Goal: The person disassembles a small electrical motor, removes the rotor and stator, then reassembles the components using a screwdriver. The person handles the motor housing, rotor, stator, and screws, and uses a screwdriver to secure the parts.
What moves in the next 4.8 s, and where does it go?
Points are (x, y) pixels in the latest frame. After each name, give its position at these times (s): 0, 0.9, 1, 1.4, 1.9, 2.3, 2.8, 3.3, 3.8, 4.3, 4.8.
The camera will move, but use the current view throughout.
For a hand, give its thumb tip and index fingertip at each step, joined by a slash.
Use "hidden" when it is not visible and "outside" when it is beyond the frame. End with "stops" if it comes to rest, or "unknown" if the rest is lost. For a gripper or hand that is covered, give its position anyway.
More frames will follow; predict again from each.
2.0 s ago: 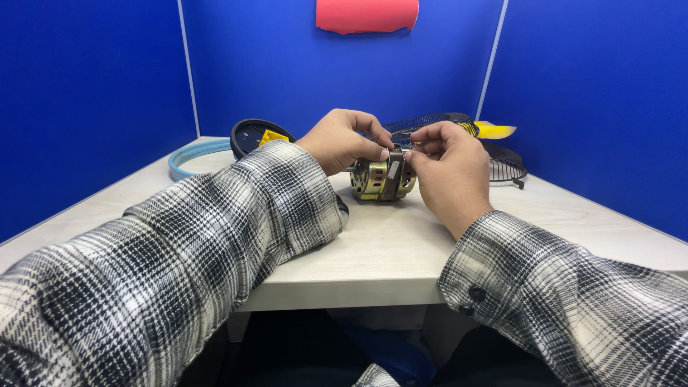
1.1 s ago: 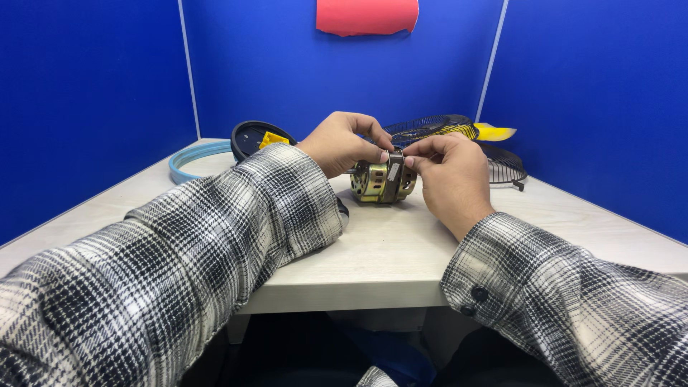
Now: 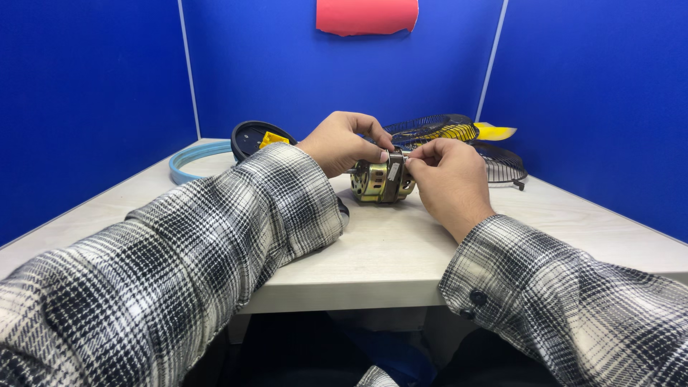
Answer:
right hand: (410, 161)/(413, 164) (412, 166)/(413, 163) (413, 164)/(413, 160) (412, 160)/(413, 159) (420, 148)/(423, 154) (417, 148)/(420, 154) (415, 152)/(419, 156) (420, 149)/(422, 155) (414, 151)/(421, 157) (414, 154)/(418, 153) (418, 148)/(421, 154)

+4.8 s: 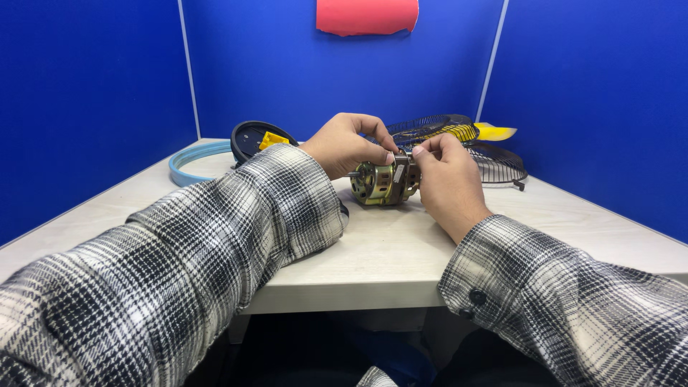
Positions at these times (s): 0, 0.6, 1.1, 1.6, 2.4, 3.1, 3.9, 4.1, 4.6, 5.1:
brass-colored electric motor: (385, 181) (384, 180) (384, 181) (385, 182) (384, 181) (384, 181) (380, 183) (372, 177) (369, 176) (357, 181)
left hand: (392, 160)/(390, 153) (391, 160)/(388, 153) (392, 159)/(388, 154) (390, 160)/(390, 154) (392, 160)/(390, 155) (391, 161)/(388, 155) (409, 164)/(382, 148) (398, 157)/(369, 146) (389, 135)/(362, 147) (376, 160)/(349, 129)
right hand: (417, 148)/(420, 154) (419, 149)/(420, 157) (414, 154)/(420, 156) (415, 151)/(420, 156) (413, 149)/(419, 156) (412, 156)/(418, 154) (409, 157)/(412, 181) (359, 192)/(399, 211) (342, 219)/(341, 195) (367, 221)/(374, 209)

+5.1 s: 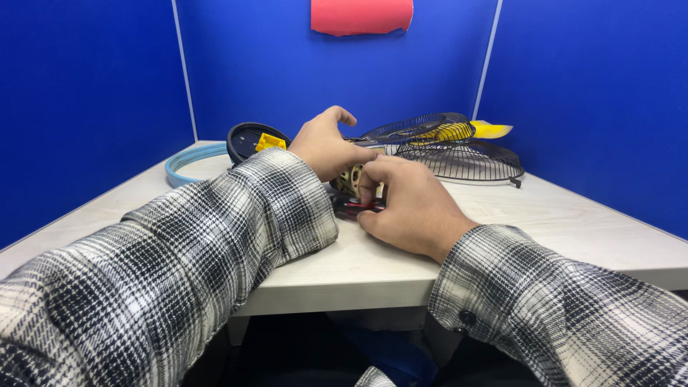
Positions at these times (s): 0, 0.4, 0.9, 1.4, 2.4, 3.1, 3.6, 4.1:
brass-colored electric motor: (356, 178) (341, 170) (338, 169) (337, 172) stops
red and black screwdriver: (353, 207) (401, 158) (424, 169) (414, 173) (410, 173) (409, 173) (406, 167) (403, 159)
left hand: (374, 158)/(347, 126) (356, 145)/(336, 130) (351, 150)/(351, 141) (349, 155)/(343, 141) stops
right hand: (366, 218)/(373, 206) (426, 160)/(420, 140) (451, 166)/(446, 170) (423, 173)/(434, 189) (420, 170)/(424, 187) (420, 164)/(423, 172) (416, 172)/(425, 171) (414, 162)/(437, 146)

